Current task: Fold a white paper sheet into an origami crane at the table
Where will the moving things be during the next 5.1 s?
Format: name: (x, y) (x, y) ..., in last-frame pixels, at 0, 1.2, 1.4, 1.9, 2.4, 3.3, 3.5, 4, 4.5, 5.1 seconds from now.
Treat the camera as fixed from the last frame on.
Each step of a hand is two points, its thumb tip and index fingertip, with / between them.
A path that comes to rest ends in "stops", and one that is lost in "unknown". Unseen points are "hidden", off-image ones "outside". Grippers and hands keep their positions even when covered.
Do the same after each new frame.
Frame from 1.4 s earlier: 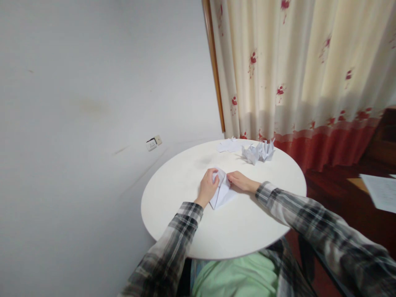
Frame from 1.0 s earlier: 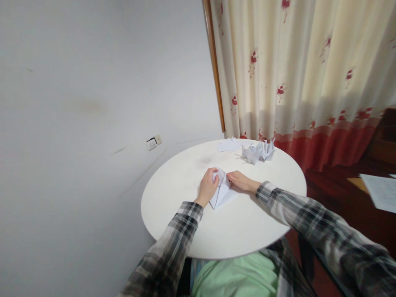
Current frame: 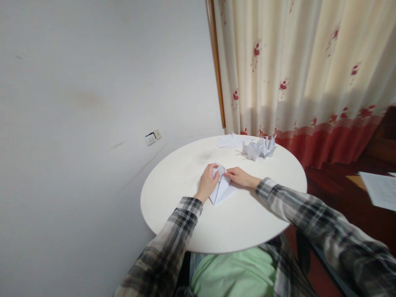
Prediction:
left hand: (217, 172)/(219, 167) (221, 178)/(225, 175) (222, 178)/(225, 175) stops

